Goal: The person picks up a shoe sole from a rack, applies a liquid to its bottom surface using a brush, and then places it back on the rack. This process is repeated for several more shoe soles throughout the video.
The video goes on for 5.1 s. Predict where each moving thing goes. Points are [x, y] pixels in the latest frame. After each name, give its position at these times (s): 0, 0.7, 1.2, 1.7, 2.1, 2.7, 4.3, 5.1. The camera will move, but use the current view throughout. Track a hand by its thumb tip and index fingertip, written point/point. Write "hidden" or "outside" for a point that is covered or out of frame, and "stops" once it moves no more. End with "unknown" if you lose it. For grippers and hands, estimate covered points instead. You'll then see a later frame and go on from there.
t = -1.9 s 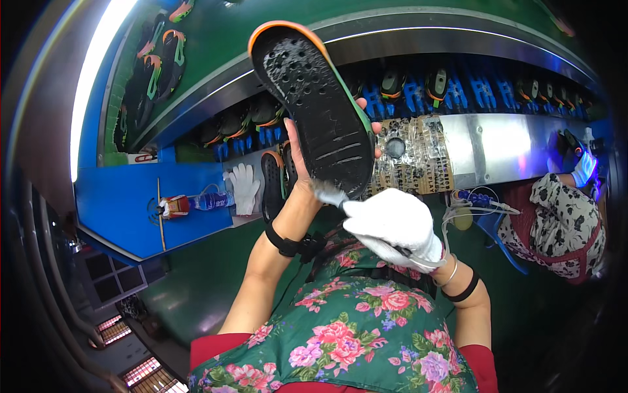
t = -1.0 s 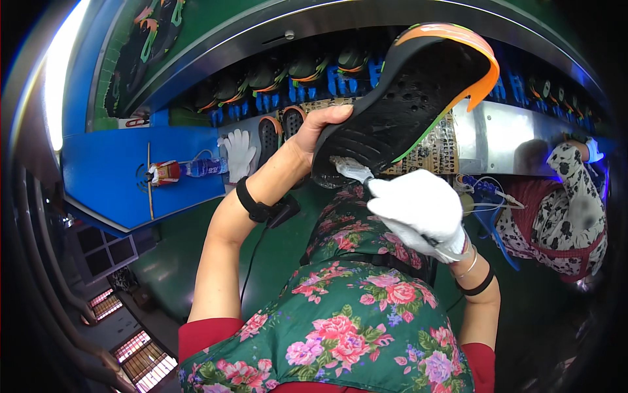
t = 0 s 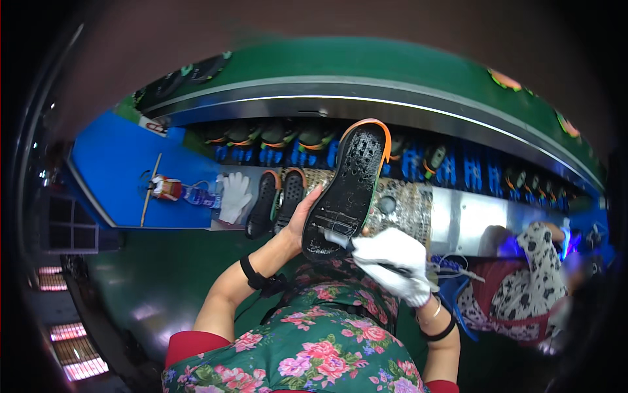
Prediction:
glue brush with tube: [355, 247] [390, 225] [409, 236] [448, 256] [445, 245] [414, 211] [389, 192] [355, 227]
black sole with orange heel: hidden hidden hidden hidden [378, 86] [363, 190] [359, 193] [347, 179]
left hand: [320, 181]/[357, 189] [215, 81]/[233, 74] [289, 57]/[254, 41] [504, 83]/[489, 64] [348, 101]/[349, 93] [348, 198]/[367, 194] [323, 178]/[374, 186] [306, 161]/[377, 190]
right hand: [363, 264]/[360, 256] [393, 231]/[397, 220] [412, 240]/[414, 231] [449, 258]/[452, 251] [446, 249]/[447, 238] [413, 224]/[417, 215] [380, 231]/[383, 209] [360, 246]/[356, 233]

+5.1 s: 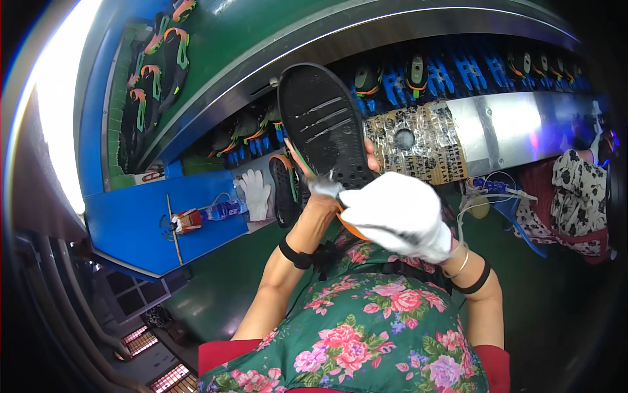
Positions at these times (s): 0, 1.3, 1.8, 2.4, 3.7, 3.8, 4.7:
glue brush with tube: [347, 198] [366, 217] [383, 214] [377, 220] [387, 229] [396, 220] [369, 228]
black sole with orange heel: [329, 142] [300, 137] [301, 136] [309, 130] [327, 131] [328, 132] [380, 156]
left hand: [279, 144]/[366, 140] [243, 152]/[325, 115] [270, 144]/[331, 126] [276, 129]/[337, 119] [283, 132]/[355, 119] [283, 130]/[353, 118] [334, 114]/[391, 137]
right hand: [363, 216]/[349, 206] [372, 233]/[370, 226] [382, 227]/[383, 221] [381, 234]/[377, 223] [390, 232]/[391, 226] [397, 227]/[399, 216] [382, 256]/[366, 245]

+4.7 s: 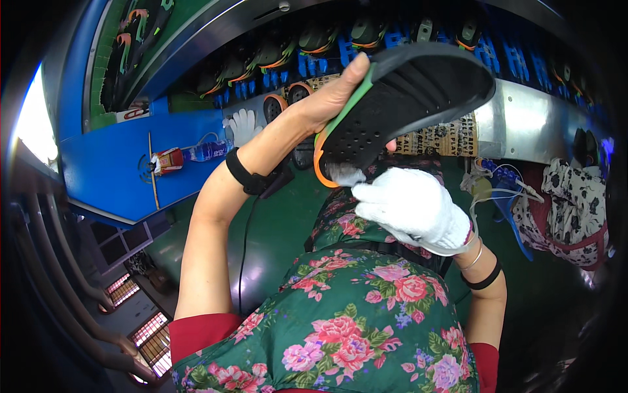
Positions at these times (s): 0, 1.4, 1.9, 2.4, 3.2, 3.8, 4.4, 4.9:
glue brush with tube: [367, 187] [405, 133] [375, 66] [369, 97] [381, 121] [378, 141] [376, 173] [359, 180]
black sole with orange heel: [392, 106] [365, 102] [376, 109] [363, 93] [339, 73] [321, 52] [328, 50] [354, 49]
left hand: [345, 47]/[407, 89] [305, 105]/[365, 101] [333, 107]/[387, 105] [331, 94]/[385, 92] [294, 77]/[377, 59] [279, 57]/[381, 35] [267, 60]/[363, 30] [286, 55]/[383, 50]
right hand: [377, 222]/[361, 207] [407, 159]/[409, 145] [385, 132]/[363, 94] [373, 132]/[369, 100] [387, 148]/[385, 142] [379, 167]/[379, 153] [374, 187]/[378, 176] [366, 206]/[356, 199]

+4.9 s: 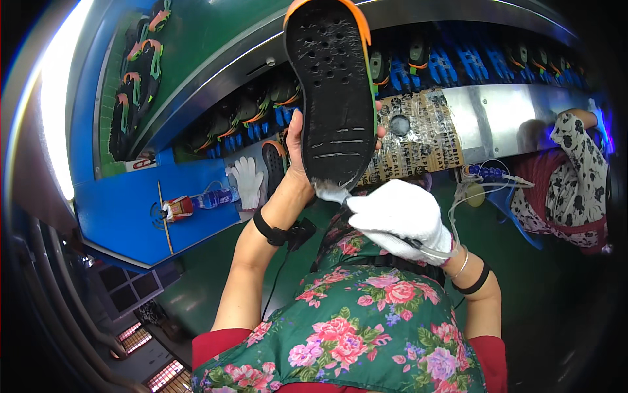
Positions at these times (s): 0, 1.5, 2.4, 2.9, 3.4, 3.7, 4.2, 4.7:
glue brush with tube: [355, 204] [372, 157] [445, 162] [349, 69] [467, 63] [443, 101] [441, 134] [476, 156]
black sole with orange heel: [336, 93] [356, 126] [293, 117] [376, 180] [183, 112] hidden hidden hidden
left hand: [281, 106]/[360, 89] [324, 120]/[363, 118] [258, 142]/[294, 126] [365, 163]/[393, 152] [137, 124]/[184, 66] [146, 109]/[176, 81] [202, 32]/[188, 27] outside
right hand: [365, 225]/[355, 220] [385, 177]/[372, 166] [456, 169]/[456, 159] [373, 70]/[366, 43] [482, 71]/[482, 60] [458, 105]/[453, 90] [453, 137]/[448, 126] [482, 164]/[483, 151]

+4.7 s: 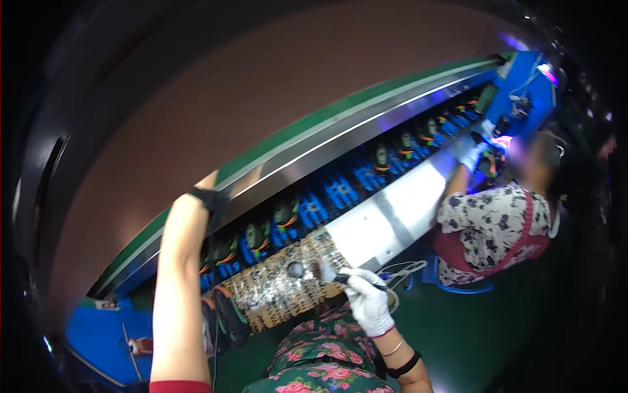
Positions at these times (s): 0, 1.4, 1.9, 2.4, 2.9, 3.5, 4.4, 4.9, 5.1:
glue brush with tube: [345, 279] [235, 281] [228, 280] [223, 309] [234, 310] [240, 317] [254, 326] [255, 331] [261, 327]
black sole with orange heel: hidden [253, 298] [257, 295] [250, 293] [249, 292] [230, 291] [205, 288] [197, 284] [195, 284]
left hand: [267, 100]/[261, 93] [217, 298]/[255, 279] [217, 299]/[261, 279] [221, 302]/[261, 281] [215, 300]/[253, 282] [197, 296]/[247, 280] [180, 298]/[229, 281] [186, 300]/[225, 282] [190, 299]/[225, 282]
right hand: [353, 282]/[350, 273] [244, 293]/[233, 285] [241, 306]/[228, 296] [240, 324]/[227, 312] [252, 328]/[232, 322] [255, 336]/[236, 328] [262, 336]/[256, 331] [265, 340]/[257, 334] [268, 337]/[263, 332]

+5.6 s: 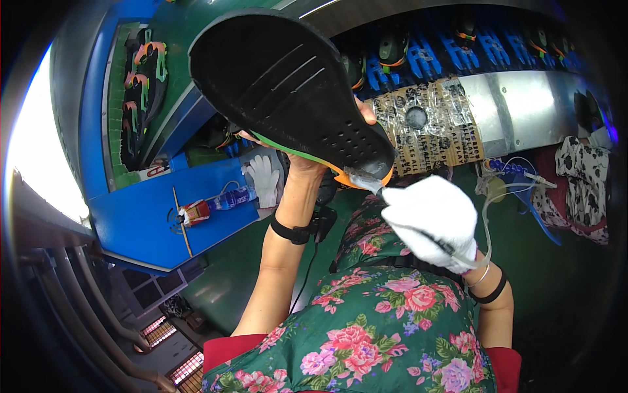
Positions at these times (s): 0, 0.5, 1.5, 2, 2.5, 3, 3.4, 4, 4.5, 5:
glue brush with tube: [387, 196] [381, 205] [390, 212] [392, 213] [413, 177] [420, 148] [374, 154] [373, 152] [391, 149] [381, 185]
black sole with orange heel: [299, 103] [311, 101] [363, 112] [360, 131] [376, 145] [390, 142] [396, 141] [376, 118] [350, 101] [335, 91]
left hand: [287, 136]/[346, 106] [263, 137]/[352, 95] [278, 100]/[386, 90] [309, 101]/[369, 100] [360, 152]/[383, 150] [336, 143]/[399, 137] [359, 149]/[404, 143] [342, 128]/[399, 116] [315, 111]/[393, 79] [302, 103]/[380, 66]
right hand: [398, 220]/[388, 209] [389, 229]/[382, 224] [401, 234]/[391, 225] [397, 221]/[394, 208] [407, 197]/[403, 182] [426, 176]/[425, 162] [393, 187]/[380, 173] [390, 183]/[385, 177] [400, 180]/[396, 168] [393, 204]/[396, 195]

